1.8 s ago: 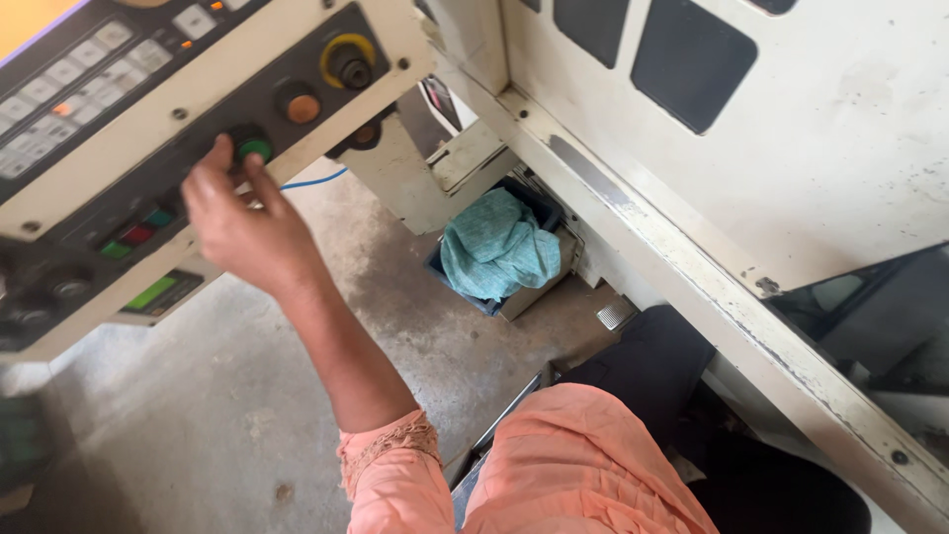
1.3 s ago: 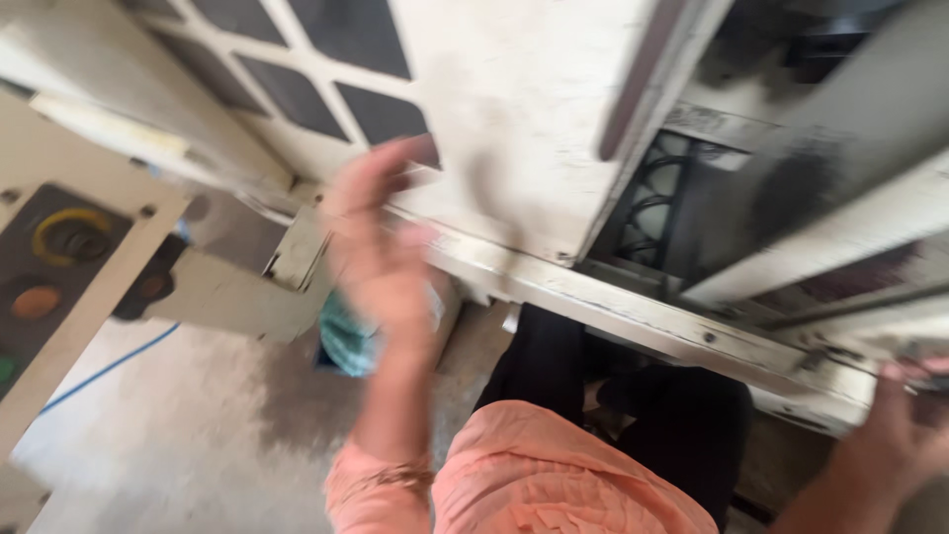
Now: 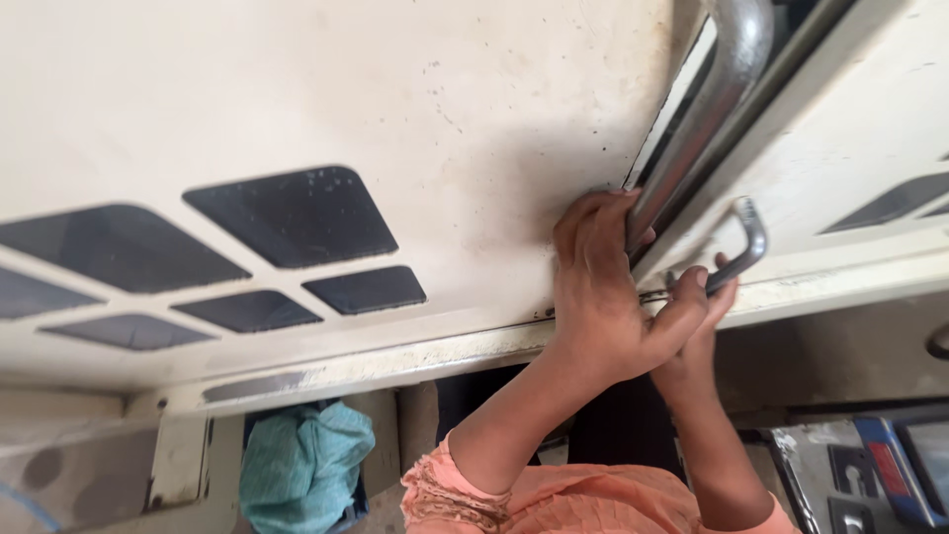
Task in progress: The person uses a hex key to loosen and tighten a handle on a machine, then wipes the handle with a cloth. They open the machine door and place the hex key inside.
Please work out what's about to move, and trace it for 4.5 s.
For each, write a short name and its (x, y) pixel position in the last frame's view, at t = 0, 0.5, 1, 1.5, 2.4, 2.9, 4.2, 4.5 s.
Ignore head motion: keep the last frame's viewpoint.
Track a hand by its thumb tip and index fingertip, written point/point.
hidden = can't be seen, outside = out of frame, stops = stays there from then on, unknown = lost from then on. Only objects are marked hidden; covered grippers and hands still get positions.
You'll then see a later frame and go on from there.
cream sliding door with long bar handle: (356, 148) (394, 64) hidden hidden (296, 153) (325, 186) (275, 143) (275, 144)
cream sliding door with short chrome handle: (853, 141) (755, 117) (780, 107) (751, 90) (737, 176) hidden (770, 158) (769, 157)
left hand: (678, 290)/(623, 217) (683, 306)/(638, 250) (585, 323)/(592, 313) (545, 245)/(484, 214) (590, 236)/(559, 181) (595, 243)/(558, 189) (615, 247)/(581, 181) (616, 246)/(580, 181)
right hand: (662, 296)/(713, 258) (593, 332)/(614, 302) (586, 352)/(638, 314) (544, 316)/(594, 261) (598, 259)/(576, 237) (610, 247)/(598, 230) (621, 278)/(597, 237) (623, 279)/(602, 236)

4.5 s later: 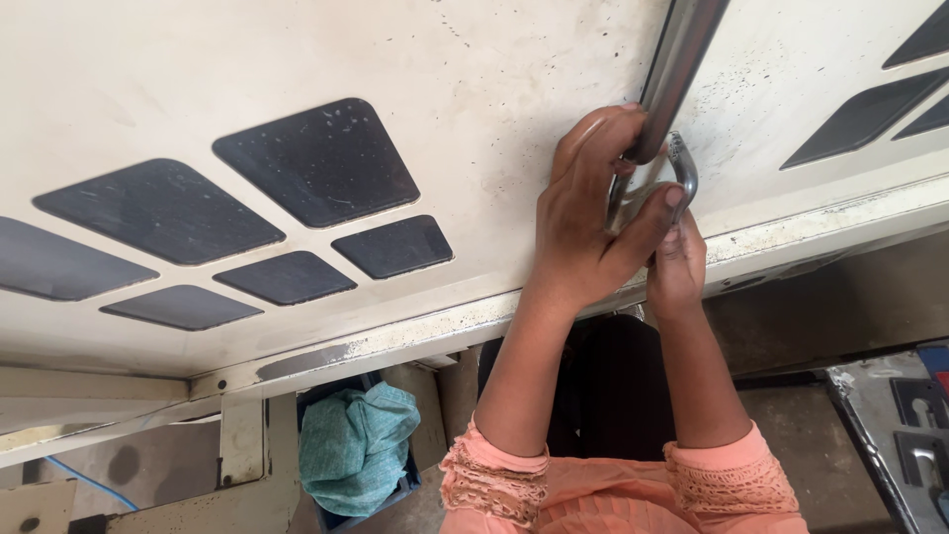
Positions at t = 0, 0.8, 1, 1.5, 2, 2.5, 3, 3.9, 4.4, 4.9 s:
right hand: (676, 230)/(649, 193) (670, 231)/(636, 204) (669, 229)/(634, 208) (667, 230)/(643, 196) (676, 238)/(641, 206) (672, 241)/(644, 201) (665, 241)/(640, 208) (656, 236)/(645, 198) (653, 236)/(643, 205) (647, 236)/(641, 204)

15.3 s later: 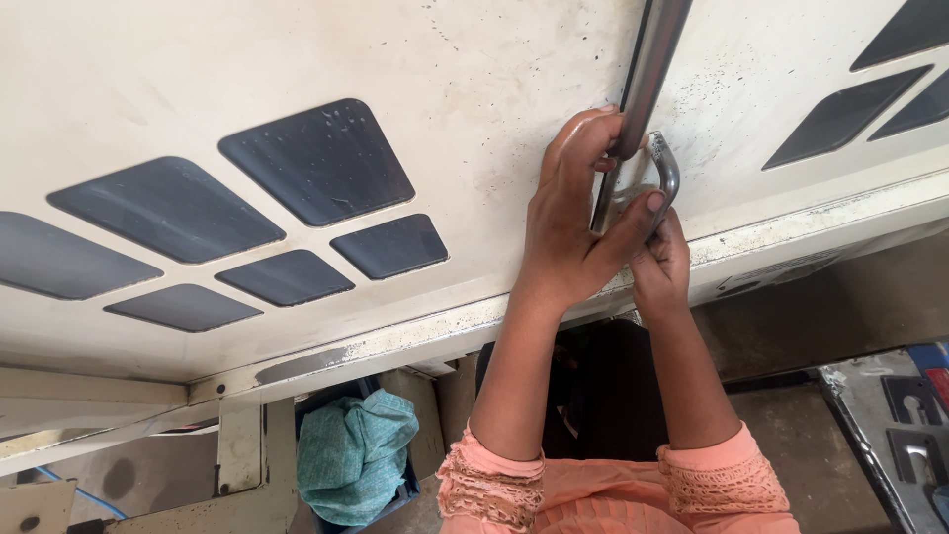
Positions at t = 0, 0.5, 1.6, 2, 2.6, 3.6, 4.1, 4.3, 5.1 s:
cream sliding door with short chrome handle: (810, 86) (809, 85) (812, 86) (812, 86) (810, 87) (796, 95) stops

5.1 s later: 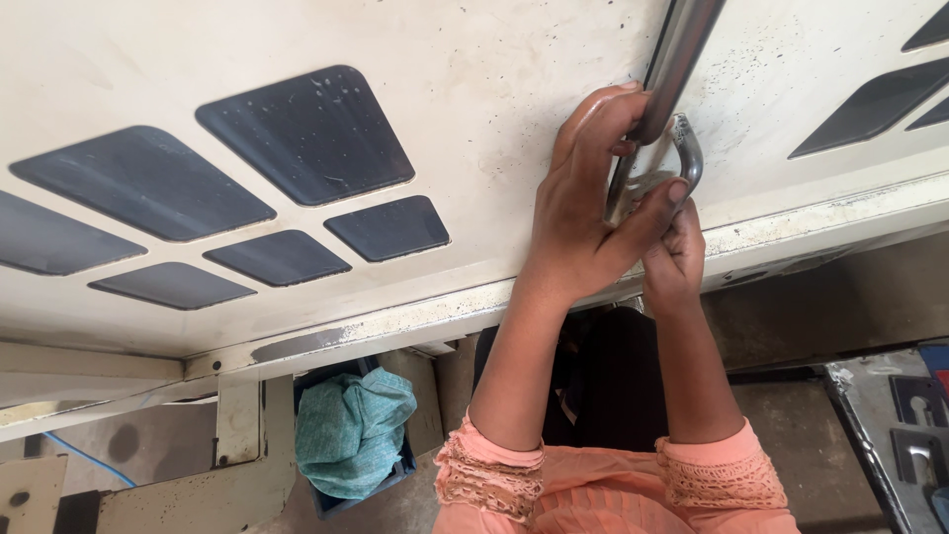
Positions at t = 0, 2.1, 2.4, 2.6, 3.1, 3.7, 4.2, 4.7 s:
cream sliding door with long bar handle: (325, 110) (305, 151) stops
cream sliding door with short chrome handle: (833, 82) hidden hidden hidden (765, 144) stops
teal cloth: (353, 433) (353, 433) (353, 433) (349, 427) (534, 414) (500, 400) (492, 419) (557, 415)
left hand: (680, 186)/(637, 107) (417, 454)/(389, 431) (416, 430)/(398, 433) (383, 435)/(387, 418) (572, 507)/(590, 467) (539, 417)/(514, 386) (585, 465)/(577, 422) (642, 429)/(632, 419)

